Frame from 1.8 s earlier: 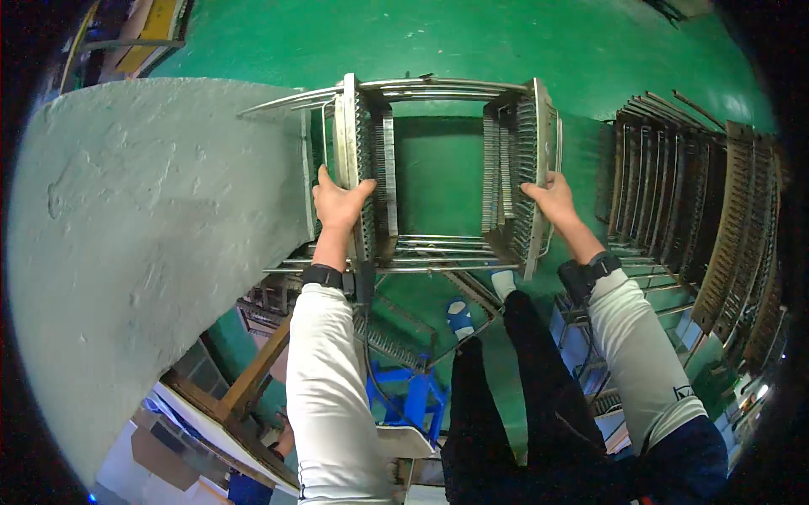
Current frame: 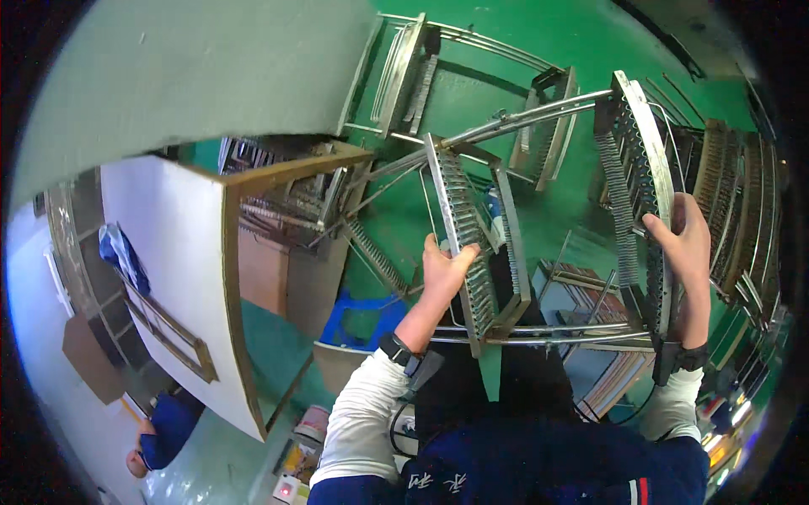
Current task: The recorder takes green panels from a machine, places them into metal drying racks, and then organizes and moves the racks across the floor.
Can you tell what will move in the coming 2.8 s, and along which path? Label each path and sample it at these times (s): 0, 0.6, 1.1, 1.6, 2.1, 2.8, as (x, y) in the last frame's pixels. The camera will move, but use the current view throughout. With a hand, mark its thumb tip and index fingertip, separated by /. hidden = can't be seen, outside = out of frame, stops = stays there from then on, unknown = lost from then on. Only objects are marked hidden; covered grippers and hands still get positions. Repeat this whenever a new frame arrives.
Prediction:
metal drying rack: (552, 225) (451, 261) (414, 252) (415, 239) (423, 231) (429, 239)
left hand: (474, 246)/(435, 235) (404, 303)/(391, 296) (383, 292)/(356, 294) (385, 272)/(358, 273) (399, 269)/(368, 266) (350, 267)/(367, 260)
right hand: (653, 218)/(676, 201) (526, 230)/(556, 199) (464, 228)/(484, 204) (467, 219)/(482, 198) (469, 222)/(480, 204) (507, 185)/(505, 187)

